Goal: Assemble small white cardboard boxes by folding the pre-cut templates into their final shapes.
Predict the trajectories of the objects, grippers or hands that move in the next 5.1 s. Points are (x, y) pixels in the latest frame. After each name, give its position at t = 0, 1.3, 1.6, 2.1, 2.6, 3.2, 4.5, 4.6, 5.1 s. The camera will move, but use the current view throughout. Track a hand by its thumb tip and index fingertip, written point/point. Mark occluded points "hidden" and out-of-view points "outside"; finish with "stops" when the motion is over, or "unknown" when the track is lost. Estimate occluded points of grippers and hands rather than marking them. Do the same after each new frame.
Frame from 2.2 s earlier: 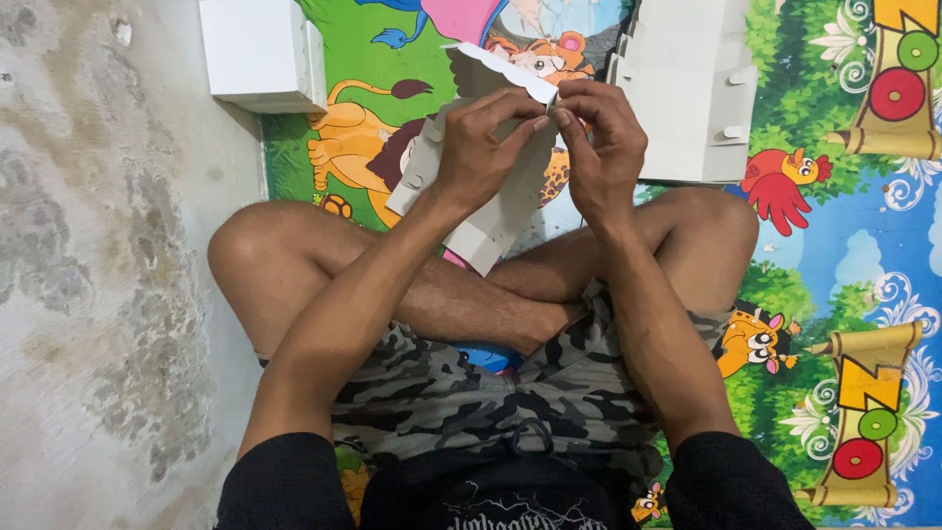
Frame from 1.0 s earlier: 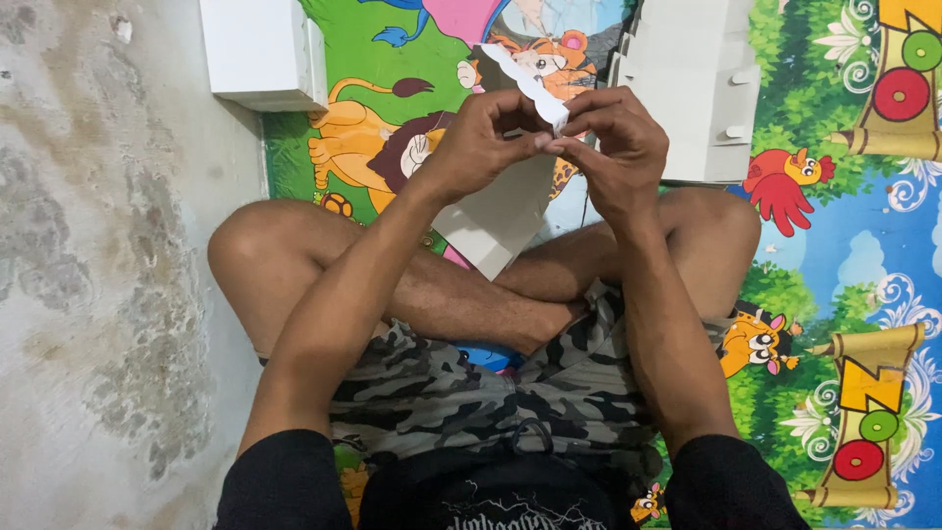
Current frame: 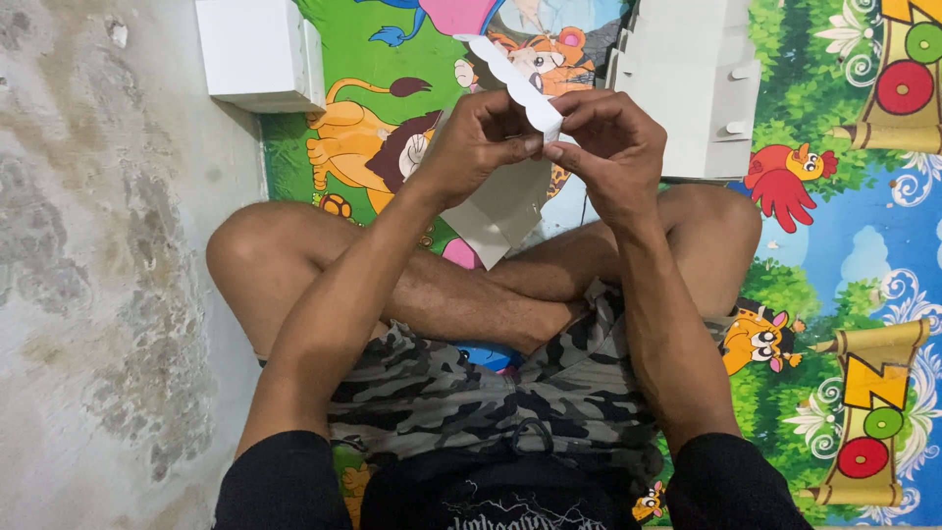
white scalloped cardboard box template: (500, 165) (565, 134) (535, 148) (536, 161) (537, 167) stops
left hand: (546, 143)/(545, 130) (543, 100)/(532, 44) (512, 92)/(520, 52) (546, 116)/(553, 97) (552, 119)/(556, 107) (542, 112)/(544, 110) stops
right hand: (544, 147)/(570, 124) (673, 70)/(674, 49) (593, 109)/(613, 78) (585, 114)/(602, 115) (572, 114)/(581, 117) (560, 115)/(570, 109) (553, 125)/(561, 120) (555, 124)/(561, 119) (558, 120)/(564, 111)

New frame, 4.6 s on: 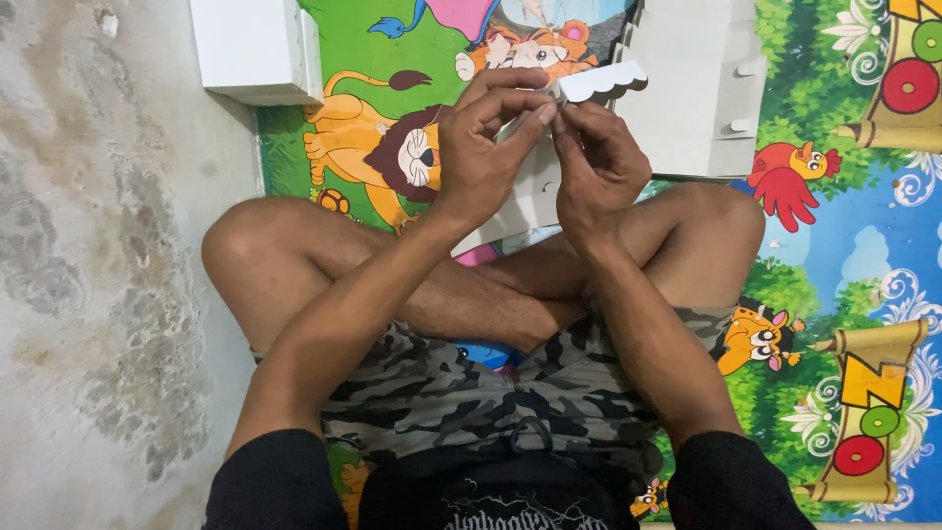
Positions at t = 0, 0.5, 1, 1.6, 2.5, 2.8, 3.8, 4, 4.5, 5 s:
white scalloped cardboard box template: (534, 162) (535, 164) (534, 163) (535, 163) (534, 163) (535, 163) (550, 158) (548, 158) (503, 78) (534, 49)
left hand: (549, 108)/(551, 103) (550, 111)/(552, 107) (555, 119)/(555, 108) (557, 120)/(553, 111) (555, 121)/(553, 115) (560, 124)/(556, 115) (557, 147)/(560, 96) (558, 138)/(554, 86) (452, 36)/(433, 13) (513, 75)/(501, 86)
right hand: (559, 119)/(566, 114) (562, 115)/(568, 106) (565, 119)/(572, 107) (564, 123)/(569, 103) (565, 122)/(563, 112) (567, 122)/(577, 116) (578, 109)/(588, 132) (556, 121)/(566, 136) (582, 104)/(610, 46) (624, 92)/(608, 75)

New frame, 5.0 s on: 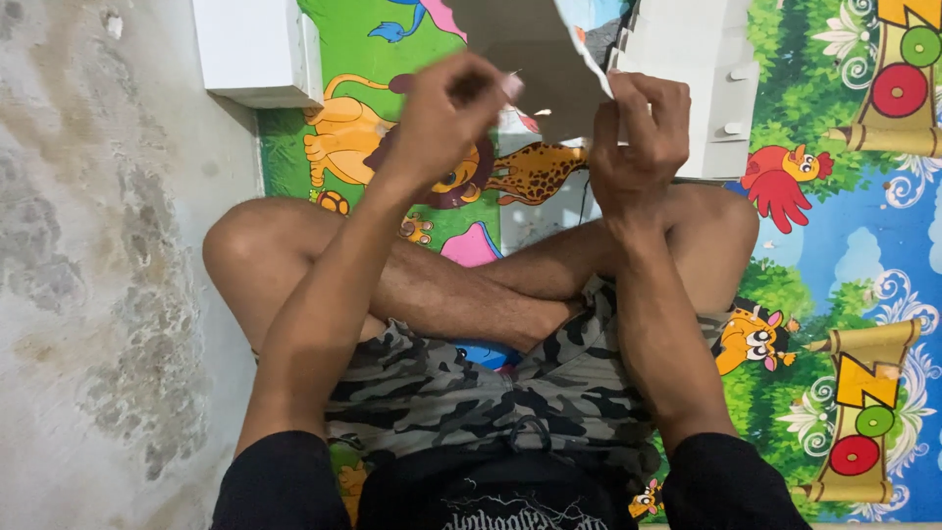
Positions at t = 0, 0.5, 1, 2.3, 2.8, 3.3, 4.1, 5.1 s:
white scalloped cardboard box template: (537, 56) (475, 74) (470, 107) (480, 114) (483, 116) (481, 117) (478, 111) (481, 121)
left hand: (517, 81)/(505, 92) (517, 90)/(504, 105) (454, 133)/(467, 113) (463, 123)/(494, 121) (514, 120)/(527, 108) (524, 131)/(539, 112) (456, 186)/(472, 164) (446, 210)/(460, 186)
right hand: (624, 98)/(609, 81) (570, 104)/(581, 93) (577, 112)/(569, 102) (568, 110)/(565, 103) (564, 108)/(562, 104) (566, 109)/(562, 104) (567, 109)/(567, 97) (552, 118)/(559, 108)

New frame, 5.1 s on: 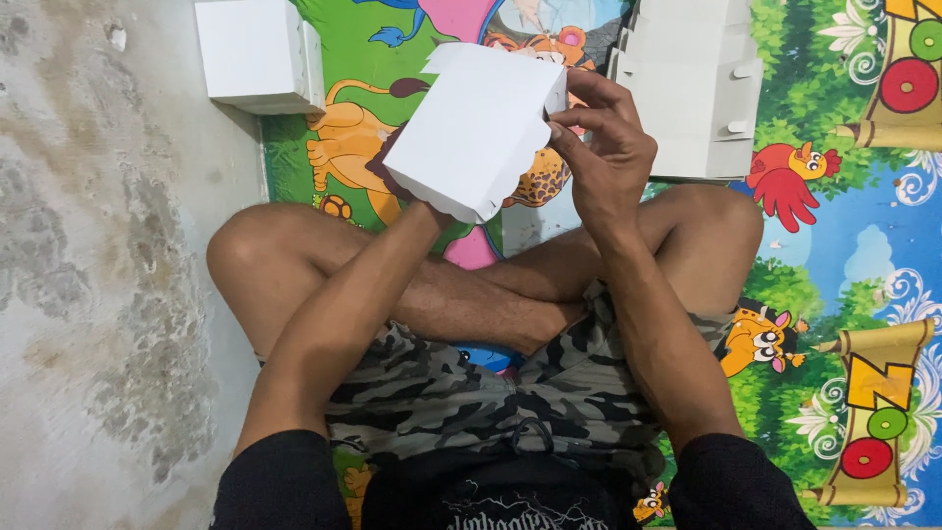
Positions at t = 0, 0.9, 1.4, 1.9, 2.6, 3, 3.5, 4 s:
white scalloped cardboard box template: (478, 128) (474, 143) (476, 144) (492, 116) (479, 102) (532, 99) (574, 75) (496, 139)
left hand: (446, 217)/(460, 192) (446, 212)/(459, 187) (450, 212)/(461, 188) (529, 136)/(532, 114) (526, 125)/(523, 110) (540, 153)/(524, 125) (561, 165)/(579, 157) (546, 154)/(545, 122)
right hand: (548, 125)/(555, 115) (549, 139)/(558, 104) (548, 136)/(553, 113) (549, 125)/(582, 86) (519, 139)/(554, 88) (571, 127)/(608, 66) (619, 99)/(659, 57) (527, 143)/(587, 93)

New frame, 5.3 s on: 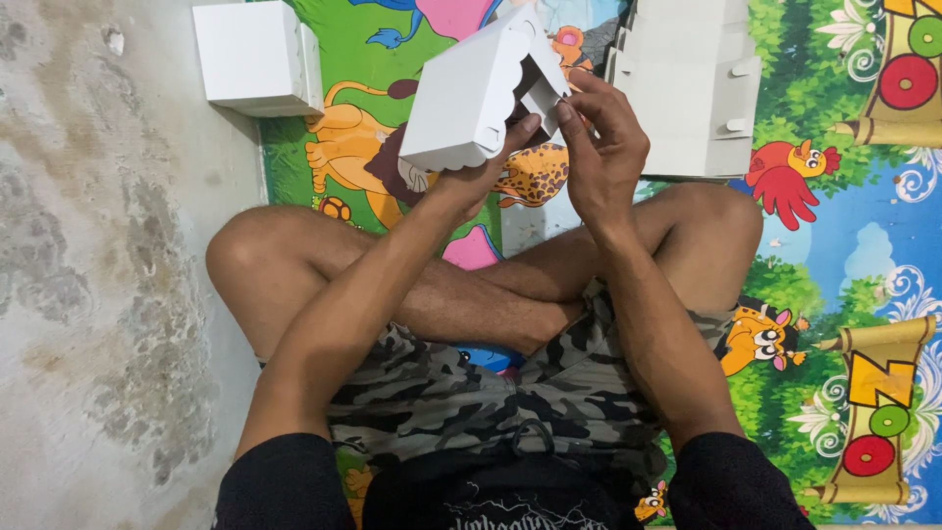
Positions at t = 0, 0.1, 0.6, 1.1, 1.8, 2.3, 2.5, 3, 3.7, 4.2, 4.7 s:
white scalloped cardboard box template: (483, 96) (485, 96) (480, 93) (477, 99) (464, 110) (462, 112) (456, 122) (460, 118) (470, 109) (478, 88) (519, 147)
left hand: (537, 120)/(526, 102) (535, 121)/(523, 112) (529, 121)/(519, 116) (526, 119)/(515, 113) (537, 123)/(539, 91) (542, 128)/(541, 98) (543, 125)/(547, 96) (542, 127)/(551, 110) (528, 131)/(539, 120) (540, 132)/(549, 123) (532, 148)/(532, 117)
right hand: (564, 105)/(559, 107) (562, 105)/(558, 106) (554, 109)/(553, 106) (548, 112)/(549, 110) (558, 114)/(551, 110) (546, 121)/(545, 112) (552, 123)/(550, 116) (549, 127)/(559, 91) (542, 140)/(555, 102) (545, 129)/(567, 97) (566, 138)/(551, 105)

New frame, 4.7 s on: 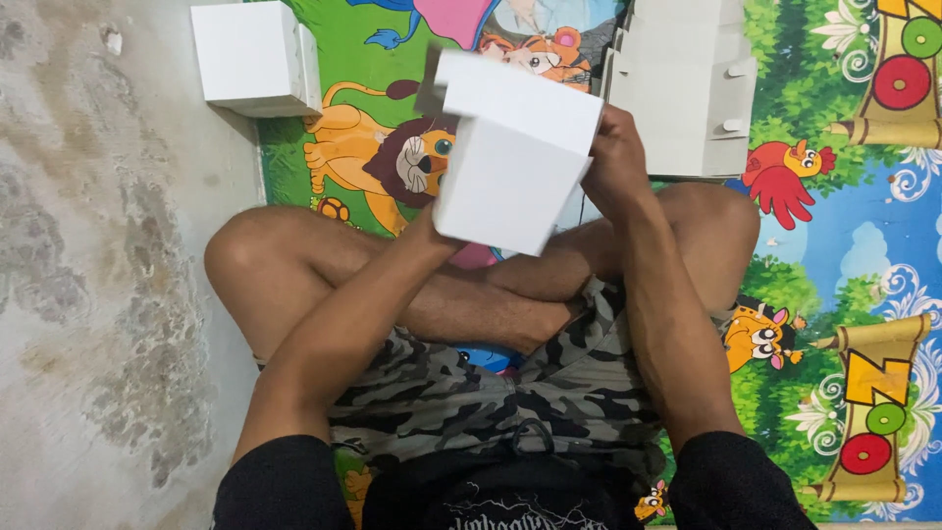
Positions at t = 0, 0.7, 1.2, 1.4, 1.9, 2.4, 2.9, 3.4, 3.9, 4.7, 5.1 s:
white scalloped cardboard box template: (515, 147) (553, 116) (566, 79) (541, 71) (491, 99) (503, 94) (487, 125) (494, 130) (491, 130) (495, 134) (488, 129)
left hand: (528, 148)/(528, 118) (467, 102)/(473, 128) (506, 109)/(529, 85) (540, 153)/(545, 123) (532, 169)/(521, 146) (529, 125)/(518, 140) (519, 116)/(521, 117) (522, 122)/(526, 111) (522, 119)/(521, 114) (521, 121)/(522, 93) (519, 118)/(523, 110)
right hand: (562, 139)/(547, 105) (623, 83)/(602, 99) (623, 79)/(633, 92) (594, 90)/(613, 111) (542, 115)/(543, 135) (575, 95)/(569, 99) (538, 116)/(533, 116) (538, 118)/(536, 114) (539, 112)/(539, 114) (537, 122)/(544, 122) (535, 121)/(539, 124)

